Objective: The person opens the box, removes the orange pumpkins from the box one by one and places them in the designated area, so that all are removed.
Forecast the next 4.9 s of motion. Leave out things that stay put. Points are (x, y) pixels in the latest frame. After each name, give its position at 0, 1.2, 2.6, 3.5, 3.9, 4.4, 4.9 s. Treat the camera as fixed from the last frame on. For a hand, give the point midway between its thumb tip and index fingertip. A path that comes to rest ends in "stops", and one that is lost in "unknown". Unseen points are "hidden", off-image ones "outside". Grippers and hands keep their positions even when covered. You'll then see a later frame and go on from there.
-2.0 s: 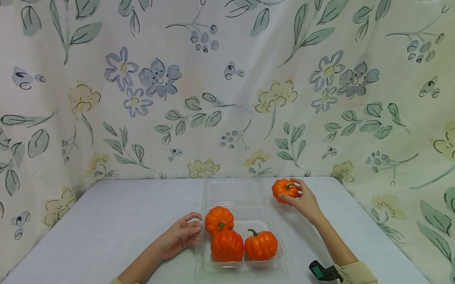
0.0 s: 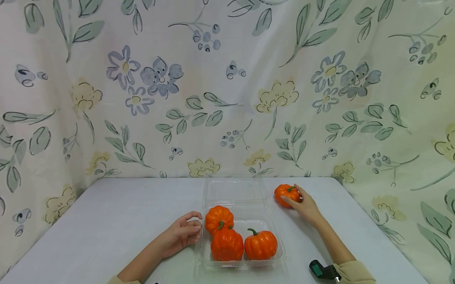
right hand: (290, 192) (295, 193) (273, 202) (257, 221) (254, 230) (253, 238) (252, 241)

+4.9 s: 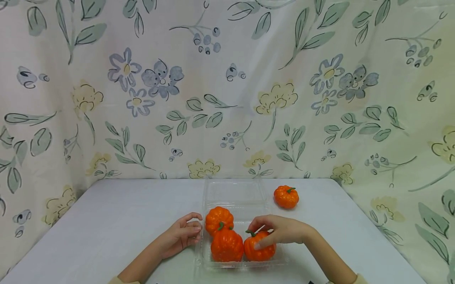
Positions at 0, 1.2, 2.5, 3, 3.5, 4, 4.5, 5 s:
small orange pumpkin: (259, 246) (258, 246) (259, 237) (259, 229) (261, 226) (262, 223) (264, 219) (268, 214)
right hand: (252, 241) (254, 248) (255, 236) (255, 228) (256, 225) (259, 221) (262, 218) (266, 213)

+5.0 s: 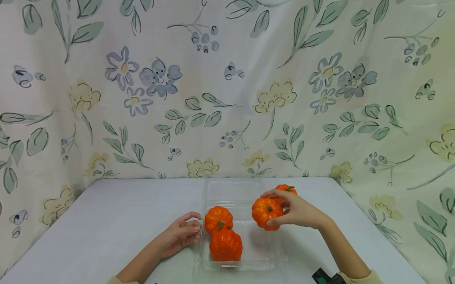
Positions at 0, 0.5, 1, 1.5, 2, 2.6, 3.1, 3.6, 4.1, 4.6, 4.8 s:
small orange pumpkin: (267, 213) (272, 207) (277, 203) (282, 195) (287, 191) (296, 185) (304, 183) (310, 183) (312, 185) (313, 189) (314, 190)
right hand: (265, 212) (270, 205) (276, 200) (281, 192) (288, 186) (297, 181) (307, 178) (314, 178) (316, 180) (317, 184) (317, 186)

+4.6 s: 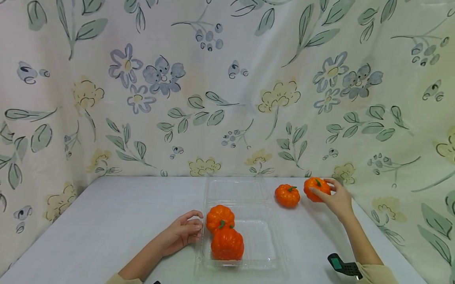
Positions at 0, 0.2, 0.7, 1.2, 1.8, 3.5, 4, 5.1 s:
small orange pumpkin: (316, 189) (316, 191) (316, 196) stops
right hand: (319, 184) (320, 186) (319, 191) (318, 193) (318, 192) (310, 180) (294, 182) (264, 191)

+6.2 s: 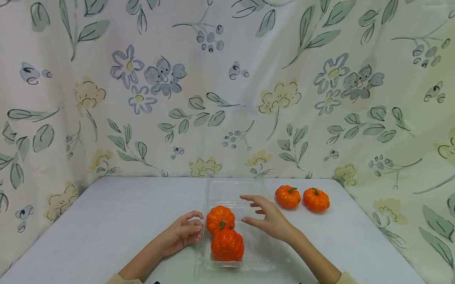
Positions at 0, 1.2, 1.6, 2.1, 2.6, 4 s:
small orange pumpkin: (220, 219) (220, 219) (220, 219) (220, 220) (220, 220) (227, 212)
right hand: (240, 209) (229, 215) (225, 218) (221, 217) (219, 217) (227, 206)

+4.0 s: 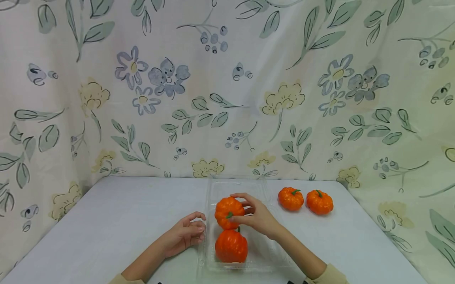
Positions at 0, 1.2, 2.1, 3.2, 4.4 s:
small orange pumpkin: (230, 213) (248, 207) (263, 208) (282, 209) (297, 213)
right hand: (230, 208) (250, 201) (265, 203) (286, 205) (302, 208)

